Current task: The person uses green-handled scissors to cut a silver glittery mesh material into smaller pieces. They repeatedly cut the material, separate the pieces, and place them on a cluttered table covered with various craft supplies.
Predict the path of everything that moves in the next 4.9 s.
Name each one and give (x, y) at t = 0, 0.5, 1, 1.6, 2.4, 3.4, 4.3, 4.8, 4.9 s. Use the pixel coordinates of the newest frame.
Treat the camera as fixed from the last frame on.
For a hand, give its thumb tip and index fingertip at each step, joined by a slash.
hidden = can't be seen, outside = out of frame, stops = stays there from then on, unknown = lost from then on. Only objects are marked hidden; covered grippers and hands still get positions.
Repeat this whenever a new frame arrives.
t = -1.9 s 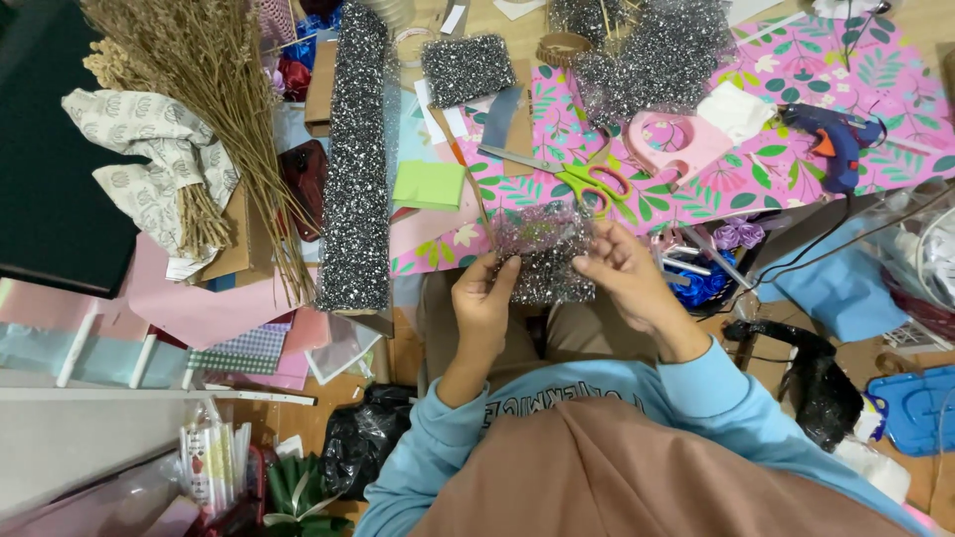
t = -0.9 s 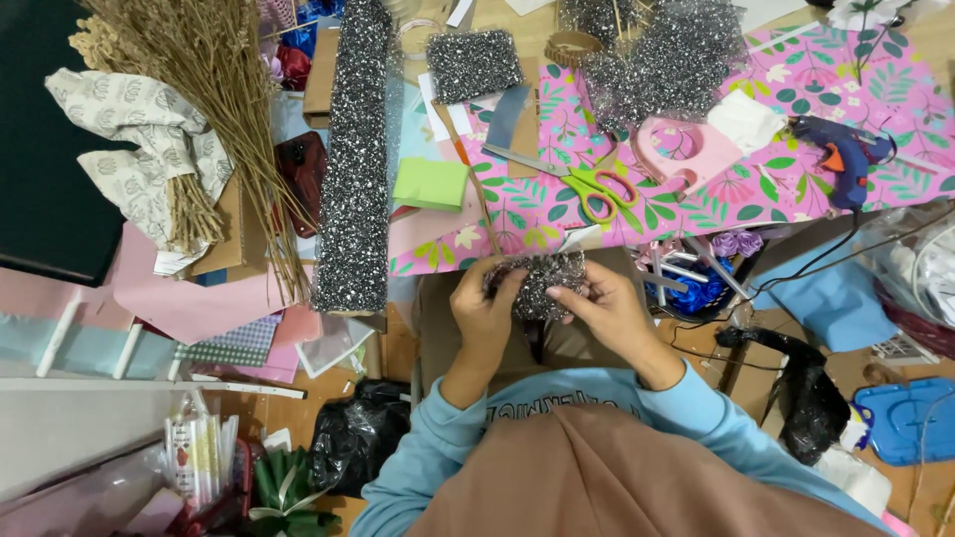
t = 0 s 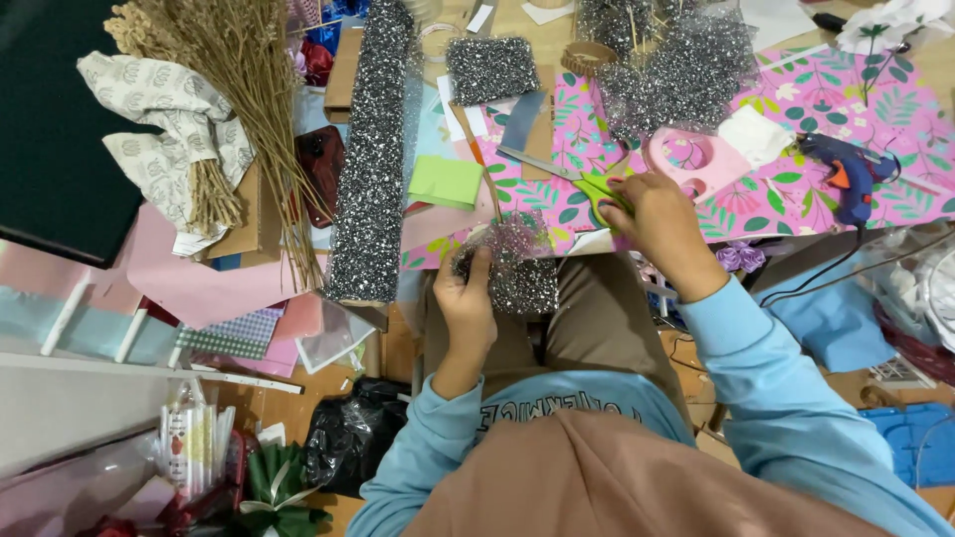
green-handled scissors: (588, 185) (614, 192) (597, 345) (577, 310) (590, 339) (606, 315) (592, 316) (595, 293) (595, 296)
small folded glittery mesh piece: (513, 263) (457, 229) (461, 216) (477, 223) (492, 227) (532, 242) (522, 246) (533, 267) (532, 268)
left hand: (487, 245)/(484, 249) (430, 222)/(431, 219) (422, 203)/(427, 206) (454, 217)/(447, 211) (458, 216)/(451, 203) (506, 225)/(505, 217) (492, 230)/(490, 224) (508, 240)/(502, 241) (507, 242)/(500, 243)
right hand: (602, 210)/(613, 190) (635, 228)/(650, 210) (691, 397)/(597, 388) (669, 346)/(572, 362) (660, 373)/(614, 387) (673, 350)/(603, 368) (641, 350)/(601, 364) (659, 322)/(599, 346) (649, 327)/(599, 346)

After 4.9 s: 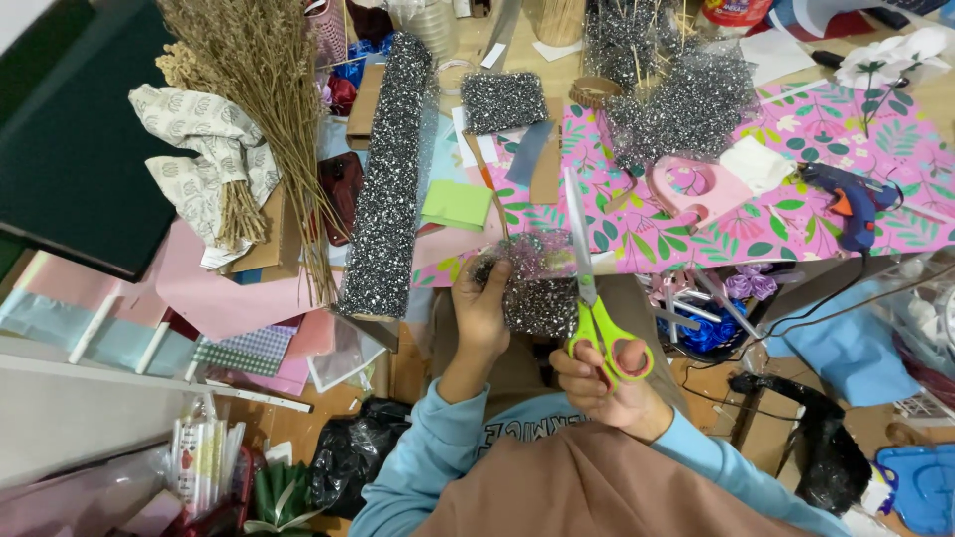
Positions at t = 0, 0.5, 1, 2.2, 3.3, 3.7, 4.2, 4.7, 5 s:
green-handled scissors: (591, 309) (601, 212) (598, 196) stops
small folded glittery mesh piece: (533, 282) (497, 203) (513, 72) (502, 83) stops
long glittery mesh sheet: (682, 109) (682, 109) (682, 109) hidden (725, 56) (623, 139) (584, 179) (447, 129) (379, 259)
left hand: (509, 258)/(502, 258) (478, 183)/(469, 191) (502, 41)/(488, 58) (534, 211)/(533, 183) (611, 161)/(591, 119) (609, 160)/(592, 106) (595, 161)/(544, 115) (428, 142)/(370, 73) (350, 271)/(269, 198)
right hand: (647, 343)/(599, 361) (615, 237)/(628, 217) (613, 225)/(624, 200) unknown

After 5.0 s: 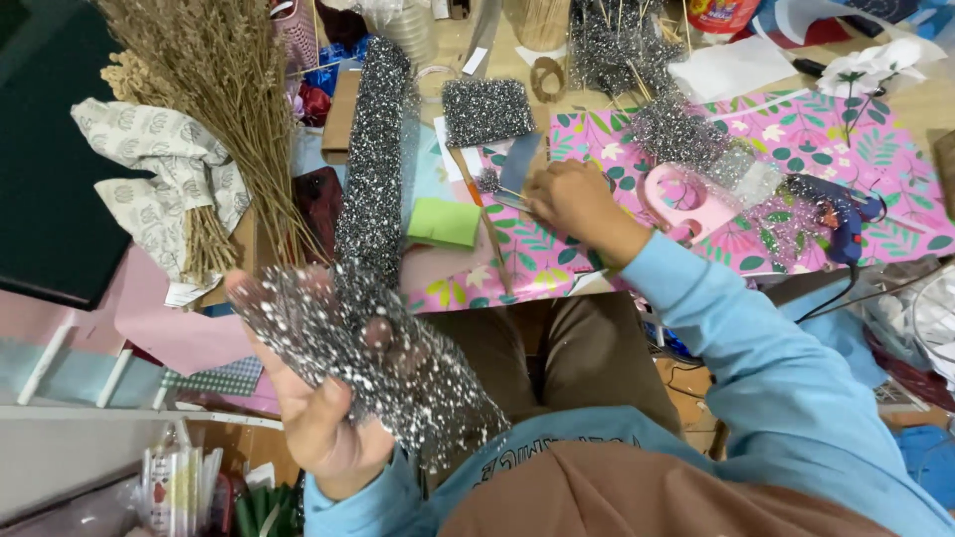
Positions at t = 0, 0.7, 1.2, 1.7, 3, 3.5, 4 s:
long glittery mesh sheet: (373, 355) (434, 291) (462, 256) (557, 376) (617, 199) (644, 256) (588, 248)
wooden skewer with mesh tuft: (500, 188) (649, 9) (615, 26) hidden hidden hidden hidden
left hand: (340, 375)/(237, 281) (390, 300)/(338, 236) (424, 265)/(383, 203) (521, 378)/(491, 243) (490, 280)/(458, 254) (451, 328)/(545, 294) (499, 298)/(525, 270)
right hand: (535, 201)/(538, 196) (672, 15)/outside (622, 36)/(625, 7) (596, 299)/(524, 307) unknown

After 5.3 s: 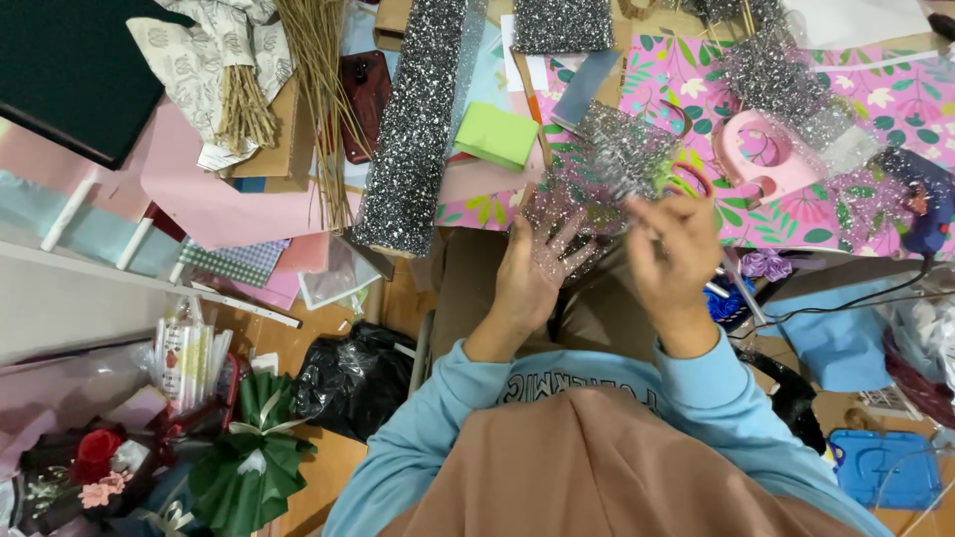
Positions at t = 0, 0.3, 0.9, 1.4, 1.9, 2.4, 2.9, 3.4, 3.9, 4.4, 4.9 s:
green-handled scissors: (657, 169) (657, 169) (657, 169) (657, 169) (657, 169) (657, 169) (648, 166) (710, 283) (679, 328) (670, 327) (667, 341)
long glittery mesh sheet: (600, 186) (584, 192) (581, 202) (591, 248) (576, 237) (599, 311) (568, 282) (525, 255) (539, 248) (554, 267) (549, 272)
left hand: (509, 213)/(544, 188) (491, 215)/(547, 190) (528, 211)/(541, 198) (540, 225)/(557, 210) (481, 205)/(478, 183) (589, 304)/(591, 280) (563, 257)/(557, 240) (528, 224)/(527, 202) (541, 227)/(547, 199) (548, 253)/(566, 231) (550, 255)/(566, 234)
right hand: (640, 216)/(635, 197) (564, 256)/(551, 247) (590, 252)/(578, 241) (696, 216)/(624, 198) (680, 243)/(704, 210) (641, 300)/(635, 258) (668, 196)/(679, 174) (739, 338)/(690, 326) (777, 383)/(678, 377) (764, 368)/(673, 380) (757, 380)/(692, 395)

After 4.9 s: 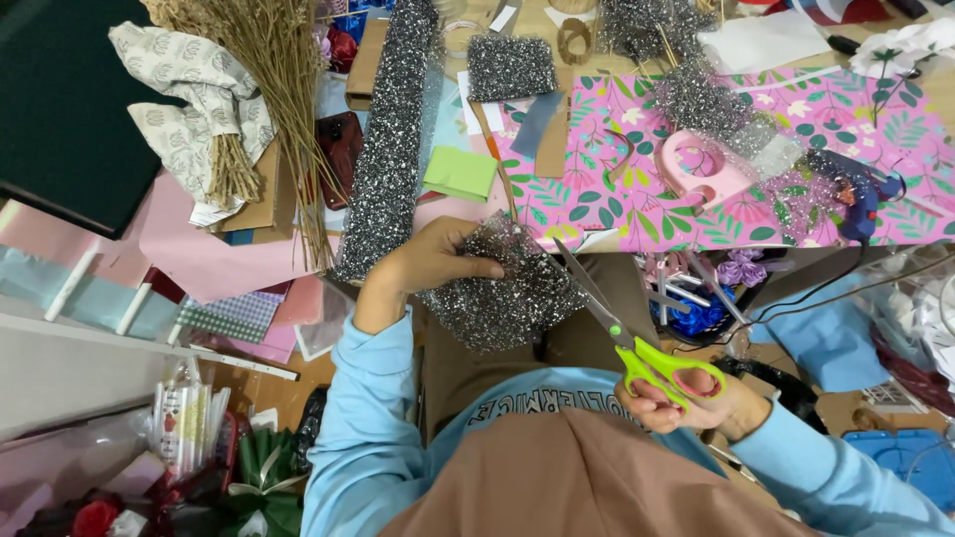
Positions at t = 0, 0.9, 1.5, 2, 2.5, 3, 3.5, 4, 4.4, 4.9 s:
green-handled scissors: (628, 343) (619, 342) (620, 350) (622, 334) (667, 206) (640, 189) (641, 197) stops
long glittery mesh sheet: (504, 286) (525, 304) (525, 307) (538, 312) (527, 257) (526, 235) (560, 269) (555, 270) (503, 253) (552, 288)
thin glittery mesh offcut: hidden hidden hidden hidden hidden hidden hidden (591, 209) (623, 133) (607, 156)
left hand: (503, 271)/(516, 251) (530, 300)/(545, 286) (528, 296)/(535, 290) (548, 308)/(554, 306) (530, 222)/(529, 203) (509, 205)/(502, 199) (543, 245)/(535, 226) (493, 230)/(484, 218) (458, 233)/(455, 223) (484, 220)/(492, 222)
right hand: (712, 370)/(661, 394) (695, 368)/(643, 405) (695, 382)/(648, 410) (695, 368)/(642, 397) (671, 241)/(689, 228) (656, 211)/(675, 197) (612, 262)/(611, 261) (616, 217)/(616, 212) (676, 104)/(733, 40) (587, 315)/(575, 309)

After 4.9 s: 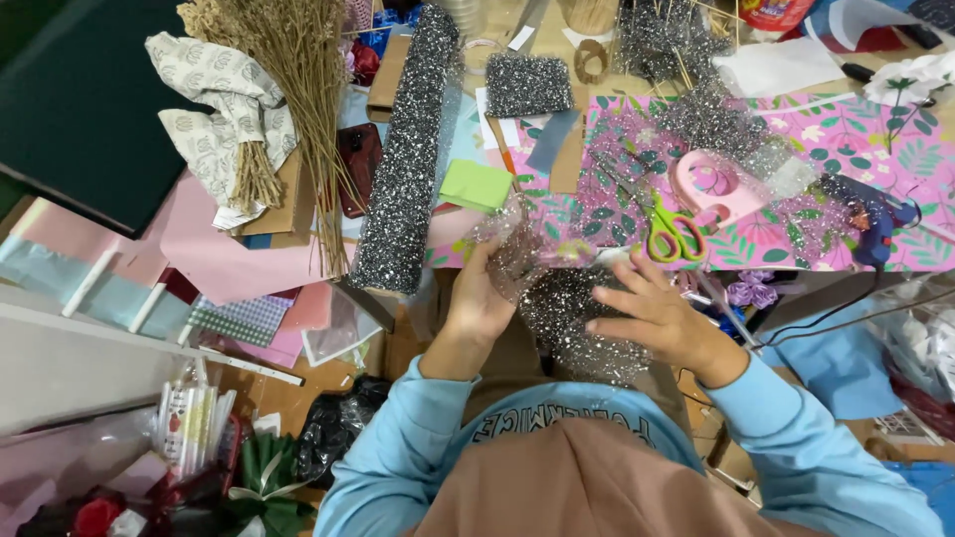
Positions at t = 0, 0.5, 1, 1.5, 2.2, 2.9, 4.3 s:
long glittery mesh sheet: (567, 306) (566, 310) (587, 302) (588, 303) (575, 293) (568, 297) (545, 296)
left hand: (501, 235)/(509, 238) (516, 267)/(517, 244) (549, 287)/(560, 258) (560, 285)/(577, 261) (552, 279)/(556, 263) (547, 293)/(542, 265) (510, 275)/(510, 263)
right hand: (603, 334)/(591, 328) (624, 363)/(634, 355) (613, 295)/(624, 282) (610, 290)/(618, 284) (622, 275)/(660, 207) (599, 302)/(612, 297) (669, 247)/(685, 231)

